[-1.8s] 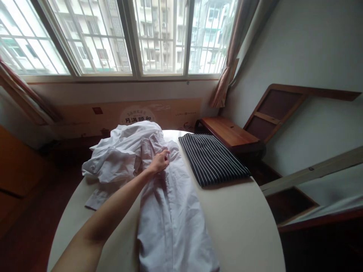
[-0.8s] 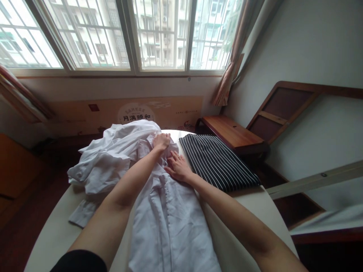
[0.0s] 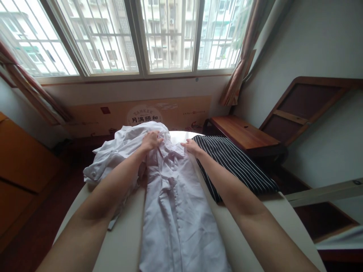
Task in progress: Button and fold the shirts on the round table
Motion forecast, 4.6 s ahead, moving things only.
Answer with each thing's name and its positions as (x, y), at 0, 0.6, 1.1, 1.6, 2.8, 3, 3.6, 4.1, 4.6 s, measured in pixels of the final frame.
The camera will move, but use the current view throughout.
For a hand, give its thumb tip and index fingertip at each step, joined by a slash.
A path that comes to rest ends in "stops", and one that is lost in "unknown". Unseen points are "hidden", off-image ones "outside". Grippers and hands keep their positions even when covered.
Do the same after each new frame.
white button-up shirt: (177, 200) (194, 194) (197, 202) (200, 225) (198, 235) (199, 237) (199, 252) outside (198, 219)
left hand: (164, 139)/(161, 134) (175, 129)/(173, 128) (203, 205)/(205, 183) outside outside outside outside outside (186, 190)/(182, 172)
right hand: (182, 143)/(185, 140) (202, 120)/(204, 123) (194, 158)/(194, 148) (183, 188)/(181, 170) outside outside outside outside (217, 176)/(216, 165)

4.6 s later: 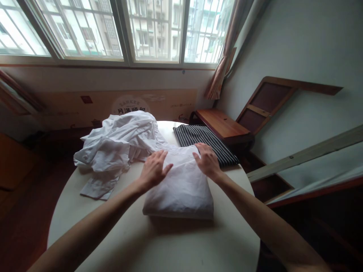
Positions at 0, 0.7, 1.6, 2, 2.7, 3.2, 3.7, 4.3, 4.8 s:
white button-up shirt: (179, 184) (179, 183) (179, 178) (180, 178) (181, 179) (179, 180) (179, 176) (179, 182) (178, 183)
left hand: (170, 164)/(168, 152) (171, 155)/(170, 153) (165, 146)/(162, 146) (168, 146)/(165, 140) (172, 177)/(165, 160) (173, 157)/(169, 147) (171, 213)/(177, 183) (172, 173)/(171, 158) (169, 160)/(162, 151)
right hand: (194, 153)/(194, 145) (194, 158)/(193, 155) (195, 139)/(195, 137) (198, 145)/(197, 140) (192, 162)/(198, 151) (184, 158)/(188, 149) (181, 208)/(180, 180) (182, 168)/(181, 155) (184, 160)/(192, 150)

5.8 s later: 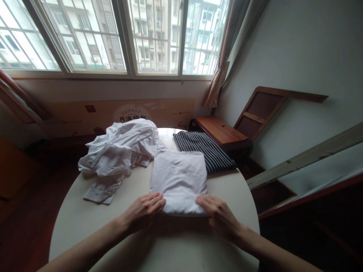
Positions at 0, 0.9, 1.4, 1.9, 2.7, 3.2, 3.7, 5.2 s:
white button-up shirt: (179, 181) (182, 179) (201, 137) (201, 143) (196, 144) stops
white button-up shirt: (122, 146) (122, 146) (122, 146) (122, 146) (122, 146) (122, 146) (124, 147) (145, 171)
left hand: (157, 207)/(167, 204) (165, 173)/(166, 174) (181, 139)/(176, 132) (190, 149)/(184, 141) (199, 172)/(194, 159) (158, 151)/(156, 141) (126, 136)/(126, 137) (150, 157)/(151, 154)
right hand: (208, 210)/(194, 201) (198, 171)/(196, 166) (216, 131)/(209, 122) (207, 138)/(211, 132) (205, 146)/(208, 141) (200, 155)/(201, 148) (195, 149)/(195, 149) (171, 162)/(166, 162)

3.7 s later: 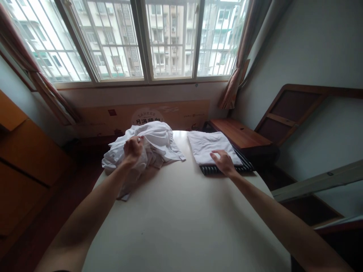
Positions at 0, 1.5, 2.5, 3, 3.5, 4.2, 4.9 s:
white button-up shirt: (142, 149) (162, 172) (161, 175) (159, 174) (171, 169) (167, 187) (179, 191)
left hand: (143, 138)/(144, 139) (167, 159)/(167, 157) (141, 176)/(140, 170) (125, 162)/(128, 162) (125, 140)/(124, 142) (161, 174)/(159, 179) (198, 175)/(199, 161)
right hand: (210, 153)/(210, 153) (186, 165)/(180, 165) (193, 160)/(195, 148) (207, 138)/(209, 138) (227, 114)/(225, 115) (215, 162)/(213, 163) (212, 158)/(212, 144)

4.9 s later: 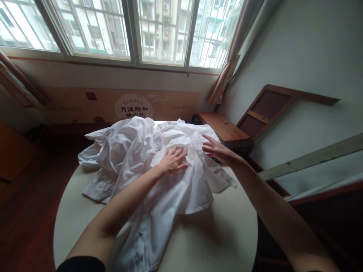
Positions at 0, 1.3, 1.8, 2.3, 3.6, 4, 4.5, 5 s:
white button-up shirt: (167, 181) (168, 186) (173, 186) (175, 194) (169, 176) (168, 176) (166, 177) (168, 186)
left hand: (186, 165)/(188, 152) (197, 176)/(191, 162) (179, 138)/(179, 137) (181, 181)/(180, 171) (139, 113)/(137, 112) (161, 124)/(158, 119) (149, 130)/(153, 126) (151, 143)/(144, 134)
right hand: (202, 149)/(202, 135) (200, 235)/(190, 196) (235, 191)/(231, 182) (274, 259)/(257, 231) (201, 126)/(202, 127) (192, 129)/(196, 120) (200, 138)/(198, 140) (201, 142)/(202, 135)

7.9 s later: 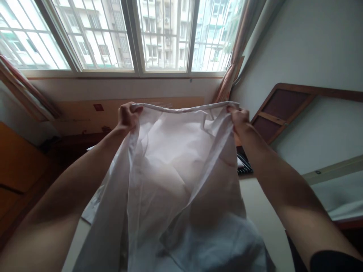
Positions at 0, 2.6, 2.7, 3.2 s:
white button-up shirt: (176, 193) (181, 208) (183, 203) (177, 194)
left hand: (144, 107)/(139, 111) outside (185, 242)/(185, 233) (157, 135)/(155, 134)

